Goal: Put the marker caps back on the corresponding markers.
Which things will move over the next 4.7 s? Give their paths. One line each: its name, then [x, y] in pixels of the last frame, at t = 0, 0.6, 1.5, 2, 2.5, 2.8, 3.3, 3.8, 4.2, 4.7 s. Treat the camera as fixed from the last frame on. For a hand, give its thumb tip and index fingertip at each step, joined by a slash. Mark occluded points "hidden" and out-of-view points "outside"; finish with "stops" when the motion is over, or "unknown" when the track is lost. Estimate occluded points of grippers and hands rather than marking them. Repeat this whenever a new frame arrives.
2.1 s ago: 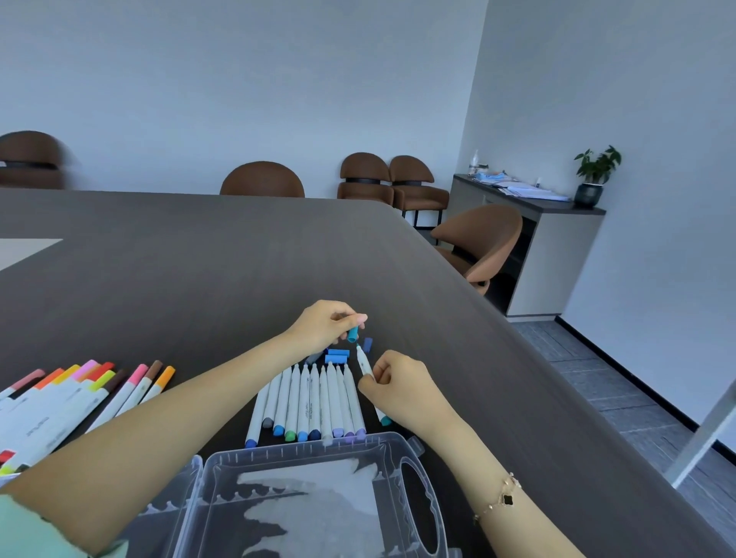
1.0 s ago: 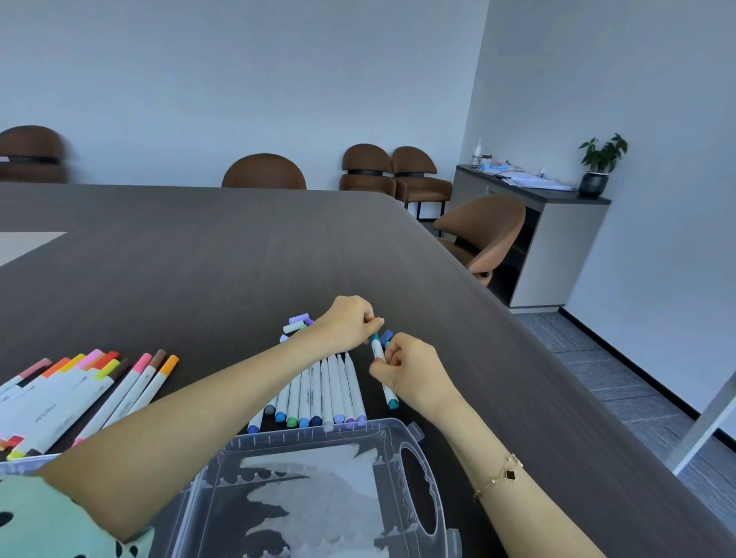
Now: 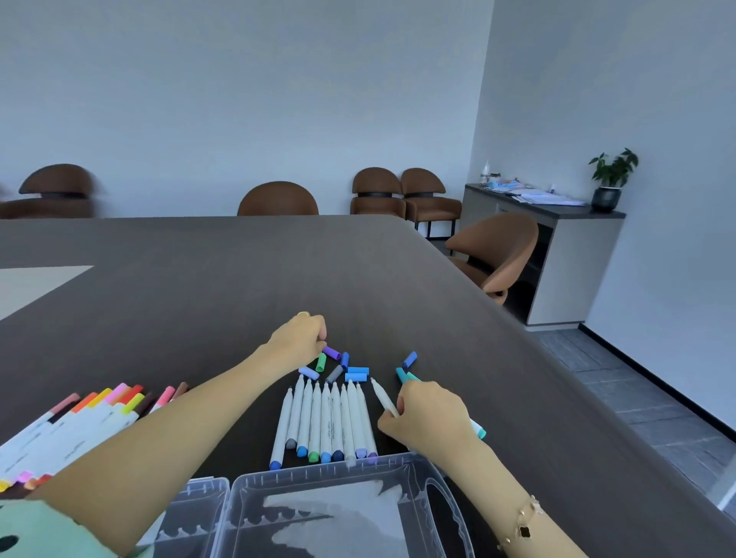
lavender marker: [390, 406] [391, 403] [388, 400] [391, 390] [392, 393] [394, 395] [395, 392] [398, 388] [396, 390] [386, 396]
lavender marker cap: [317, 348] [317, 348] [332, 339] [361, 348] [365, 351] [373, 353] [366, 356] [345, 348] [341, 344] [347, 343]
left hand: [324, 338]/[321, 338] [308, 340]/[311, 334] [337, 336]/[332, 338] [361, 338]/[371, 341] [365, 342]/[375, 347] [375, 341]/[382, 347] [365, 346]/[373, 351] [353, 352]/[359, 353] [347, 348]/[355, 351] [354, 340]/[358, 337]
right hand: [386, 404]/[407, 416] [388, 394]/[401, 408] [384, 388]/[395, 403] [388, 379]/[394, 392] [389, 381]/[395, 397] [391, 384]/[397, 399] [393, 381]/[397, 394] [396, 377]/[399, 391] [394, 378]/[398, 393] [384, 384]/[386, 400]

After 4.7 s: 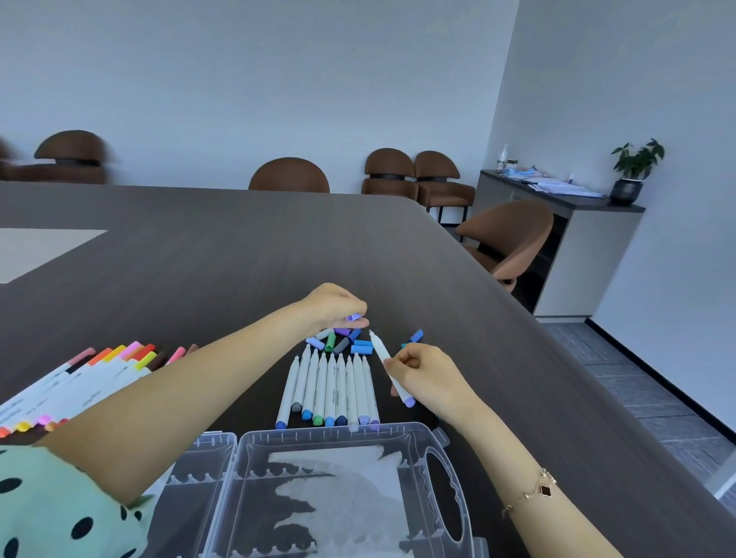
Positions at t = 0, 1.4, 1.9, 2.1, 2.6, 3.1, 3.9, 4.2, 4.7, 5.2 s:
lavender marker cap: [354, 316] [378, 334] [385, 337] [389, 336] [393, 342] [392, 349] stops
purple marker: [369, 390] [369, 390] [369, 390] [369, 390] [369, 390] [373, 388] [381, 365] [379, 370] [386, 364] [384, 378]
purple marker cap: [342, 331] [342, 331] [342, 331] [342, 331] [342, 331] [342, 331] [354, 321] [360, 329] [375, 328] [371, 351]
left hand: [362, 314]/[366, 312] [387, 318]/[384, 323] [393, 322]/[390, 329] [399, 322]/[398, 325] [399, 313]/[398, 317] [338, 312]/[340, 314] [355, 314]/[357, 319] [358, 318]/[366, 324] [386, 313]/[383, 316] [363, 320]/[368, 321]
right hand: [389, 357]/[390, 372] [390, 365]/[393, 381] [394, 357]/[396, 373] [399, 352]/[395, 373] [405, 362]/[412, 376] [371, 379]/[384, 389] [381, 364]/[392, 380] [381, 366]/[389, 380] [384, 356]/[382, 369] [385, 383]/[393, 388]

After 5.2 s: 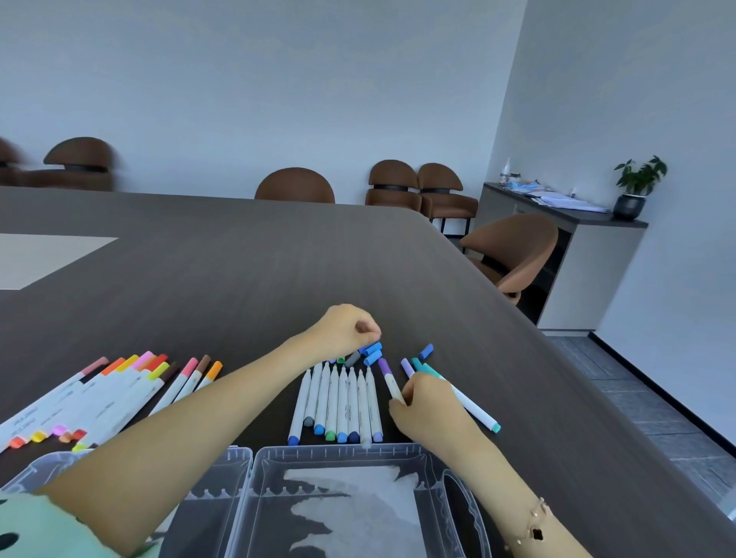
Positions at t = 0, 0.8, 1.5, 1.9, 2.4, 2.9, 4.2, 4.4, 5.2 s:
purple marker: [396, 394] hidden hidden hidden hidden hidden hidden [418, 404] [418, 404]
periwinkle marker: [374, 404] [398, 385] [384, 393] [389, 387] [389, 393] [390, 389] [391, 401] stops
periwinkle marker cap: [329, 358] [332, 361] [365, 338] [372, 348] [368, 339] [384, 352] [373, 369] stops
royal blue marker: [300, 406] [300, 406] [300, 406] [300, 406] [300, 406] [300, 406] [302, 409] [297, 412] [295, 390]
left hand: [375, 334]/[380, 335] [337, 362]/[345, 359] [362, 327]/[371, 329] [370, 332]/[376, 339] [365, 321]/[370, 329] [386, 333]/[381, 346] [312, 384]/[293, 403] [305, 401]/[288, 408] [302, 381]/[289, 392]
right hand: [397, 398]/[406, 404] [396, 391]/[406, 398] [378, 375]/[375, 391] [387, 370]/[383, 391] [385, 379]/[379, 401] [389, 375]/[381, 396] [399, 371]/[410, 380] [428, 343]/[426, 347] [369, 337]/[362, 333]

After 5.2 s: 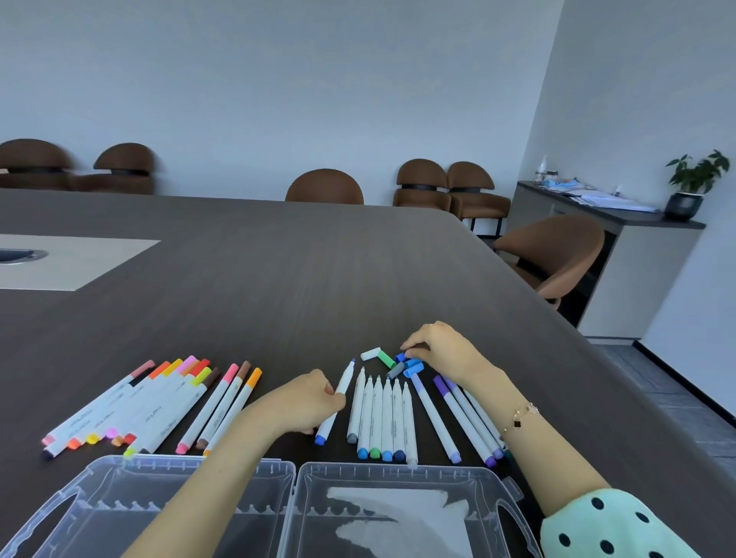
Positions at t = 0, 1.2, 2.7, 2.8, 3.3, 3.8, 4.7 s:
royal blue marker cap: [401, 357] [379, 346] [346, 365] stops
gray marker: [357, 405] [357, 405] [357, 403] [358, 402] [366, 392] [372, 383] [363, 402]
gray marker cap: [396, 369] [396, 369] [389, 371] [389, 368] [386, 348] [388, 349] [373, 362]
left hand: [342, 392]/[329, 403] [352, 391]/[354, 387] [364, 397]/[354, 404] [363, 398]/[348, 409] [375, 397]/[352, 412] [379, 391]/[359, 401] [370, 398]/[353, 410]
right hand: [408, 347]/[400, 342] [384, 333]/[372, 343] [390, 371]/[386, 369] [390, 368]/[387, 366] [383, 332]/[381, 331] [382, 335]/[384, 343] [370, 345]/[372, 354]

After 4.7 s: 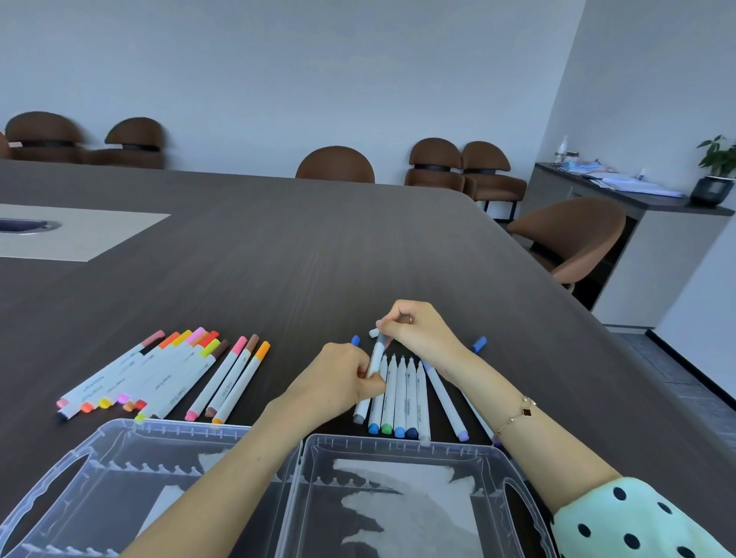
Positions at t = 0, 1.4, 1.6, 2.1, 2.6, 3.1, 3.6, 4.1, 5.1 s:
gray marker: [370, 377] [344, 419] stops
gray marker cap: [382, 338] hidden hidden hidden hidden [362, 351] stops
azure blue marker: [378, 397] [377, 369] [378, 365] [378, 366] [379, 372] [369, 384] [362, 402] [354, 421] [354, 421]
azure blue marker cap: hidden [400, 317] [397, 322] [406, 323] [387, 335] [376, 347] [372, 353] stops
green marker: [390, 395] [390, 395] [390, 395] [390, 395] [390, 395] [390, 395] [386, 393] [380, 367] [378, 372]
left hand: [378, 375]/[360, 385] [386, 367]/[363, 379] [388, 362]/[366, 377] [388, 364]/[367, 375] [388, 370]/[370, 385] [380, 374]/[359, 390] [394, 390]/[371, 393] [392, 363]/[374, 378] [385, 362]/[370, 382]
right hand: [379, 322]/[381, 331] [402, 308]/[393, 315] [398, 304]/[395, 319] [404, 302]/[392, 320] [379, 315]/[385, 326] [402, 310]/[396, 317] [398, 333]/[398, 332] [397, 309]/[391, 307] [381, 322]/[376, 324]

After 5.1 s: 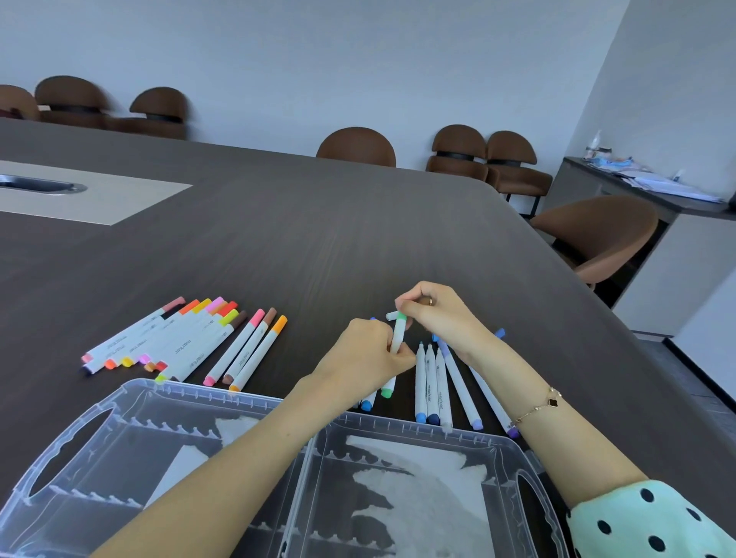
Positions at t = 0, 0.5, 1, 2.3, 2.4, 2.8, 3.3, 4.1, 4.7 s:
green marker: [394, 354] hidden hidden [385, 387] stops
light blue marker: [421, 383] [421, 383] [414, 382] [412, 346] [410, 349] [407, 350] [398, 374] [393, 396] [393, 396]
light blue marker cap: [436, 338] [436, 338] [437, 334] [425, 317] [420, 318] [415, 315] [407, 339] hidden hidden
navy marker: [431, 384] [431, 384] [431, 384] [431, 384] [431, 384] [431, 384] [431, 384] [423, 377] [413, 346]
navy marker cap: [500, 334] [500, 334] [500, 334] [500, 334] [500, 334] [500, 334] [500, 334] [480, 315] [435, 313]
left hand: [402, 345]/[387, 363] [430, 356]/[408, 354] [430, 387]/[400, 391] [417, 351]/[401, 363] [418, 351]/[399, 369] [414, 338]/[394, 360] [416, 353]/[387, 366] [435, 366]/[415, 369] [428, 337]/[407, 352]
right hand: [400, 305]/[394, 306] [416, 303]/[405, 304] [439, 332]/[434, 331] [424, 306]/[413, 318] [419, 307]/[410, 318] [412, 301]/[402, 318] [502, 309]/[478, 305] [465, 301]/[463, 302] [420, 298]/[419, 304]

